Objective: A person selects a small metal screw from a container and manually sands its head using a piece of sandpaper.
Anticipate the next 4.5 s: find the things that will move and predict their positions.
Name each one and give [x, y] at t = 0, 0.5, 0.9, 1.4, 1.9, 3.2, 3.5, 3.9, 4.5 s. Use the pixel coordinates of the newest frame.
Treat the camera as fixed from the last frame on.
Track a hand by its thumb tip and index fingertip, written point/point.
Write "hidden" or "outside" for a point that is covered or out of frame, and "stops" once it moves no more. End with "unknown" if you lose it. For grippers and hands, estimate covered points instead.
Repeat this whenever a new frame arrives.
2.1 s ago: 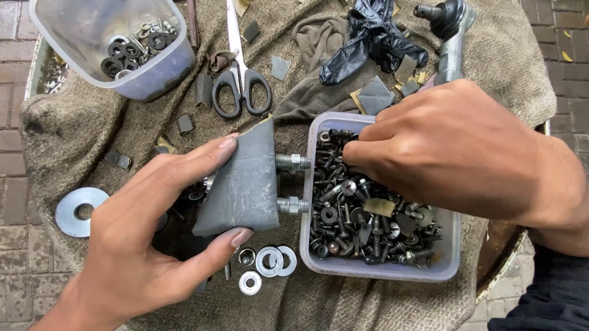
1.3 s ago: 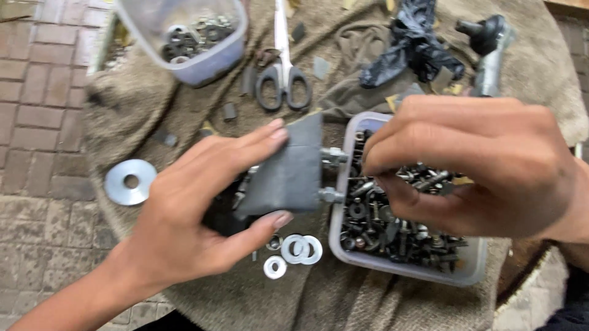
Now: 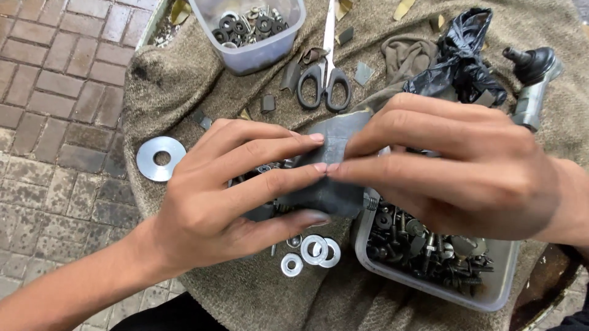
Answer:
small metal screw: hidden hidden hidden hidden [340, 165] [344, 185] hidden hidden hidden
left hand: [329, 217]/[320, 168] [325, 224]/[324, 182] [325, 222]/[324, 182] [327, 216]/[325, 179] [320, 218]/[323, 179] [324, 211]/[321, 179] [325, 216]/[320, 182] [325, 219]/[317, 186] [326, 219]/[316, 189]
right hand: [372, 183]/[336, 167] [351, 173]/[341, 174] [341, 166]/[346, 162] [347, 152]/[342, 144] [353, 178]/[341, 151] [339, 196]/[339, 182] [349, 174]/[343, 162] [349, 178]/[337, 190] [341, 209]/[330, 188]

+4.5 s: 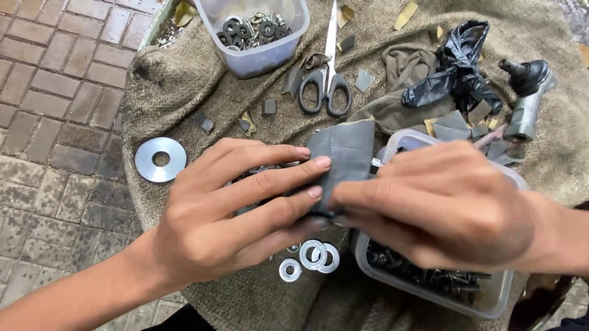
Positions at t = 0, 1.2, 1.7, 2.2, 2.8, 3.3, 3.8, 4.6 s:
grey sandpaper piece: [341, 167] [340, 174] [340, 168] [341, 167] [346, 173] [344, 172] [342, 168] [339, 181]
small metal screw: hidden hidden hidden hidden [382, 133] [385, 130] [374, 146] [355, 174]
right hand: [345, 212]/[334, 192] [363, 155]/[354, 151] [352, 201]/[339, 198] [345, 208]/[344, 185] [392, 115]/[378, 130] [395, 113]/[377, 127] [348, 214]/[339, 207] [347, 155]/[370, 179]

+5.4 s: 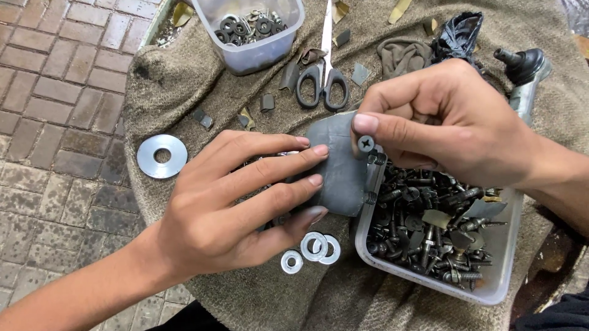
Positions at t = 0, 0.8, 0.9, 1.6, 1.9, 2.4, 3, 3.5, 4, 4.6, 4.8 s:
grey sandpaper piece: [339, 165] [338, 161] [337, 162] [333, 167] [327, 170] [329, 169] [332, 170] [327, 170] [321, 169] [333, 168] [332, 170]
small metal screw: [366, 144] [347, 166] [343, 170] [341, 170] [339, 175] [337, 174] [333, 148] hidden hidden [334, 158] [333, 151]
left hand: [323, 206]/[317, 183] [320, 201]/[317, 181] [322, 202]/[318, 181] [329, 212]/[319, 178] [323, 219]/[318, 180] [321, 220]/[318, 177] [323, 213]/[319, 175] [321, 219]/[319, 173] [318, 219]/[318, 173] [319, 218]/[321, 174] [326, 213]/[320, 170]
right hand: [356, 123]/[374, 160] [343, 164]/[360, 151] [342, 177]/[374, 162] [337, 194]/[340, 151] [349, 180]/[336, 163] [345, 181]/[338, 161] [342, 145]/[347, 142] [339, 147]/[353, 153] [335, 183]/[350, 175] [339, 158]/[338, 141] [334, 155]/[346, 144]

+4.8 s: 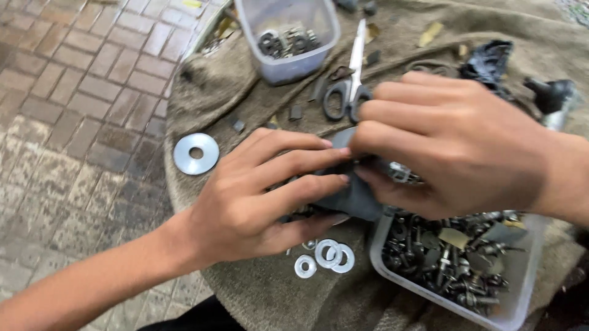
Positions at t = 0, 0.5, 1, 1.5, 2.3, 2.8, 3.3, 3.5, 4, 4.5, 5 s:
grey sandpaper piece: [354, 180] [364, 175] [365, 171] [365, 172] [357, 168] [363, 170] [361, 167] [362, 168] [359, 167] [362, 166] [365, 168]
small metal screw: [356, 163] hidden hidden hidden [368, 195] [370, 181] [371, 166] [370, 161] [367, 192] [371, 171] [374, 152]
right hand: [358, 166]/[370, 157] [365, 156]/[377, 155] [374, 139]/[385, 133] [379, 151]/[374, 181] [376, 200]/[374, 191] [376, 149]/[384, 141] [378, 165]/[378, 155] [374, 159]/[377, 150] [373, 198]/[366, 176] [373, 176]/[371, 168] [368, 155]/[368, 153]

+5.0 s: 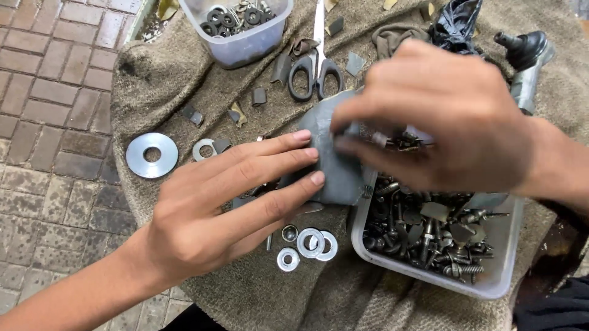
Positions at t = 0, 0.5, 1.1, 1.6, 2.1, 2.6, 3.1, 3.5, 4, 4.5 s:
small metal screw: [342, 132] [333, 173] [332, 188] [330, 174] [337, 145] [337, 136] [330, 186] [339, 123] [332, 166] [329, 172]
left hand: [310, 206]/[317, 176] [287, 200]/[314, 185] [294, 204]/[317, 191] [298, 200]/[313, 188] [289, 208]/[312, 191] [295, 201]/[313, 188] [301, 204]/[313, 191] [297, 204]/[314, 191] [304, 202]/[312, 190] [298, 204]/[312, 191]
right hand: [337, 136]/[336, 134] [329, 183]/[333, 175] [334, 174]/[334, 175] [328, 176]/[324, 167] [341, 139]/[333, 149] [336, 141]/[330, 129] [331, 189]/[326, 178] [337, 133]/[339, 122] [334, 172]/[330, 165] [334, 174]/[325, 167]

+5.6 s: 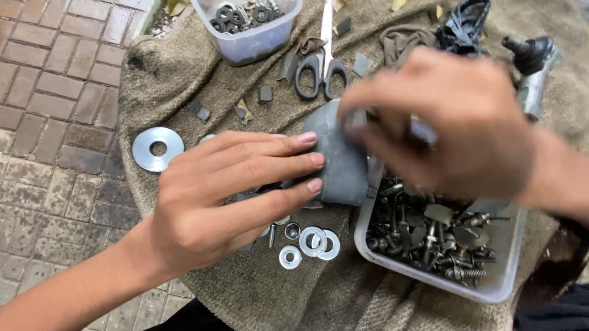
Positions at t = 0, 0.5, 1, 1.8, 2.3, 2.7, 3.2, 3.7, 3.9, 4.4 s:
small metal screw: [347, 124] [347, 121] [343, 146] [337, 184] [341, 161] [344, 140] [341, 172] [342, 177] [349, 144] [340, 162]
right hand: [352, 118]/[344, 129] [345, 126]/[349, 119] [353, 153]/[340, 142] [341, 190]/[333, 182] [355, 158]/[336, 164] [360, 148]/[339, 137] [335, 189]/[339, 179] [346, 182]/[340, 167] [351, 131]/[352, 148] [341, 188]/[348, 141]

